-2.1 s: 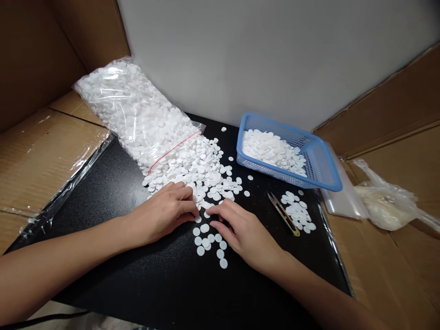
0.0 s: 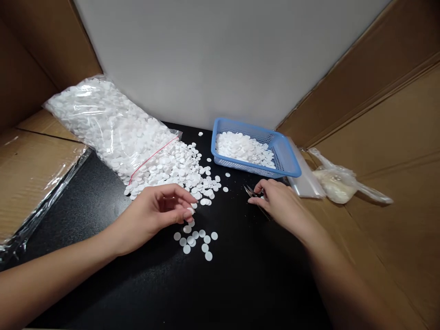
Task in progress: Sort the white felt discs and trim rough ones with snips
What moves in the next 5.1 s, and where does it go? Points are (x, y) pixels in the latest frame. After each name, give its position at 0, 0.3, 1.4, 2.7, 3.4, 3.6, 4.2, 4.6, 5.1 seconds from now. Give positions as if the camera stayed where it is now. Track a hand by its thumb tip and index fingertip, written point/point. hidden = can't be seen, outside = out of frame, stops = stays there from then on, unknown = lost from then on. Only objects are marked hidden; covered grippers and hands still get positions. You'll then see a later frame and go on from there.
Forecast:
metal thread snips: (256, 198) (261, 206) (212, 216) (208, 223) (219, 206) (226, 204) (244, 198) (226, 201) (209, 218)
white felt disc: (190, 218) (206, 213) (201, 218) (202, 223) hidden hidden hidden hidden hidden
left hand: (197, 213)/(195, 207) (216, 220)/(210, 206) (209, 216)/(207, 217) (210, 221)/(209, 223) (189, 225)/(191, 228) (177, 237)/(180, 243) (190, 221)/(190, 226) (203, 218)/(196, 219) (210, 218)/(207, 217)
right hand: (249, 197)/(256, 195) (249, 200)/(261, 201) (220, 218)/(204, 198) (218, 225)/(203, 210) (227, 210)/(214, 198) (238, 202)/(225, 192) (242, 198)/(246, 208) (232, 207)/(220, 192) (220, 220)/(204, 204)

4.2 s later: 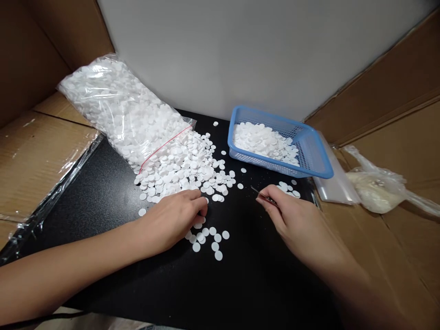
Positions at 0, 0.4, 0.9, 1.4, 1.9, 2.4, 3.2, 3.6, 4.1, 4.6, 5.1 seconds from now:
metal thread snips: (265, 197) (247, 201) (226, 218) (222, 222) (221, 224) (253, 200) (278, 182) (278, 184) (282, 198) (279, 188) (281, 188)
white felt disc: hidden (212, 216) (214, 214) (215, 218) (215, 221) (212, 218) (210, 244) hidden hidden hidden hidden
white felt disc: hidden hidden hidden hidden hidden hidden hidden hidden (198, 201) (207, 213) (207, 210)
left hand: (200, 216)/(200, 221) (216, 215)/(208, 215) (225, 217)/(221, 214) (228, 219)/(223, 218) (225, 225)/(224, 226) (218, 223)/(222, 222) (209, 245)/(210, 257) (205, 248)/(208, 262) (202, 204)/(201, 205) (220, 215)/(215, 209) (219, 208)/(210, 213)
right hand: (261, 196)/(264, 208) (250, 206)/(237, 187) (236, 219)/(219, 200) (234, 220)/(216, 205) (234, 224)/(215, 209) (241, 212)/(225, 197) (277, 183)/(275, 176) (270, 181)/(272, 183) (207, 200)/(207, 205) (266, 185)/(265, 183) (280, 189)/(278, 179)

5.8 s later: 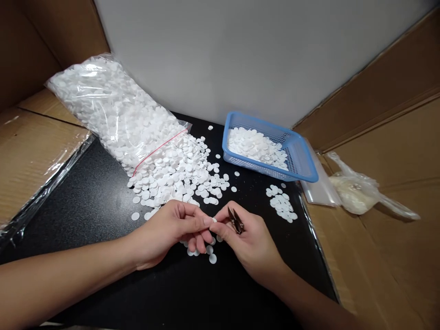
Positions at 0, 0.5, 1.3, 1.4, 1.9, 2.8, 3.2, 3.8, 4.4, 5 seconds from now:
metal thread snips: (236, 221) (241, 220) (248, 220) (249, 217) (243, 217) (214, 223) (214, 224) (231, 216) (243, 210) (235, 215)
white felt disc: (214, 221) (212, 223) (216, 229) (217, 226) (213, 224) (208, 222) (208, 224) (206, 239) hidden hidden
left hand: (223, 218)/(212, 236) (223, 220)/(209, 236) (225, 221)/(213, 231) (222, 211)/(211, 229) (224, 224)/(214, 223) (218, 225)/(214, 224) (219, 226)/(216, 226) (212, 245)/(213, 245) (196, 214)/(201, 214) (196, 215)/(200, 215)
right hand: (212, 221)/(219, 229) (245, 198)/(245, 210) (215, 225)/(217, 230) (216, 222)/(221, 229) (214, 220)/(220, 230) (220, 226)/(206, 207) (219, 226)/(206, 210) (246, 200)/(237, 183) (232, 202)/(224, 201) (220, 215)/(232, 226)

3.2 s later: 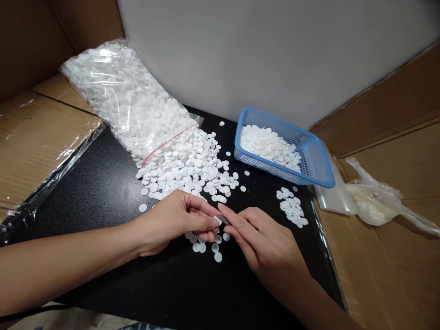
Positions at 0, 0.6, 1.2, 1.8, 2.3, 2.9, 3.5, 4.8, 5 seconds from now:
metal thread snips: (225, 221) (241, 215) (254, 210) (243, 215) (240, 207) (249, 208) (242, 209) (246, 211) (247, 214)
white felt disc: (218, 220) (214, 236) hidden hidden hidden hidden hidden hidden hidden
white felt disc: hidden hidden hidden hidden (227, 199) (229, 211) (229, 211) hidden hidden
left hand: (229, 223)/(225, 223) (220, 242)/(221, 242) (203, 209)/(208, 210) (203, 210)/(207, 210) (194, 207)/(200, 206) (203, 209)/(205, 208) (206, 207)/(205, 218) (208, 206)/(209, 215) (212, 204)/(217, 211)
right hand: (229, 223)/(215, 206) (257, 199)/(248, 181) (242, 200)/(233, 198) (228, 212)/(240, 224) (235, 204)/(223, 201) (237, 205)/(228, 207) (230, 206)/(226, 208) (229, 208)/(229, 213) (223, 209)/(224, 210)

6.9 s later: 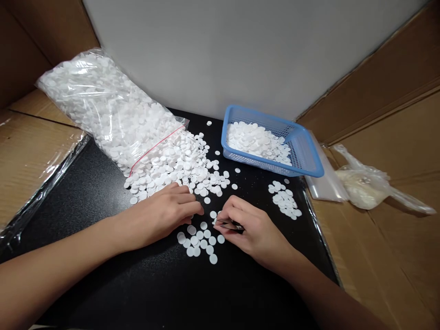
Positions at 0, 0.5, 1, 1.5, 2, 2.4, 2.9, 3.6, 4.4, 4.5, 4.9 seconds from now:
metal thread snips: (232, 226) (245, 210) (233, 213) (231, 221) (221, 204) (225, 203) (225, 204) (222, 202) (224, 207) stops
white felt disc: hidden hidden hidden hidden (206, 201) (207, 209) (208, 211) (208, 211) (208, 211) (208, 211) hidden
white felt disc: hidden hidden hidden hidden (193, 204) (192, 210) (192, 217) (192, 227) (192, 227) (192, 227) hidden
left hand: (191, 215)/(199, 220) (186, 218)/(205, 222) (196, 218)/(213, 215) (189, 220)/(214, 217) (188, 210)/(197, 210) (187, 212)/(196, 206) (192, 219)/(200, 216) (191, 198)/(199, 199) (181, 189)/(191, 189) (189, 200)/(198, 199) (211, 217)/(207, 213)
right hand: (221, 227)/(218, 230) (230, 207)/(222, 211) (226, 211)/(215, 216) (223, 218)/(219, 230) (210, 206)/(207, 203) (210, 212)/(212, 210) (212, 206)/(210, 208) (211, 207)/(213, 212) (212, 209)/(210, 213) (213, 212)/(212, 215) (202, 213)/(209, 218)

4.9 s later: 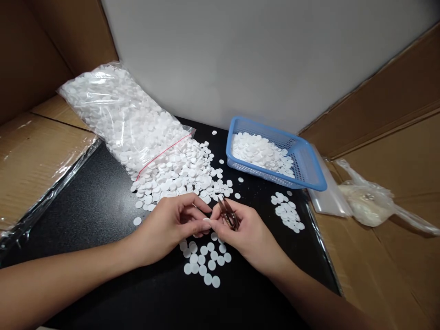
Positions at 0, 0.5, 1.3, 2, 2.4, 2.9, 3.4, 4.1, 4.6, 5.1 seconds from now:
metal thread snips: (229, 215) (213, 215) (211, 223) (230, 212) (238, 206) (223, 216) (215, 224) (223, 219) (237, 222) (240, 209)
white felt disc: (207, 221) (201, 213) (204, 223) (204, 226) (211, 265) hidden hidden hidden hidden hidden
left hand: (217, 224)/(213, 220) (214, 216)/(207, 216) (214, 228)/(213, 230) (212, 229)/(212, 233) (209, 262)/(208, 274) (209, 273)/(203, 281) (204, 263)/(195, 269) (197, 226)/(203, 229) (196, 220)/(205, 223) (210, 245)/(222, 236)
right hand: (208, 219)/(214, 225) (221, 217)/(205, 196) (221, 222)/(201, 212) (220, 222)/(203, 215) (223, 203)/(221, 199) (211, 215)/(209, 218) (216, 225)/(211, 226) (223, 226)/(219, 224) (227, 220)/(224, 226) (230, 211)/(227, 221)

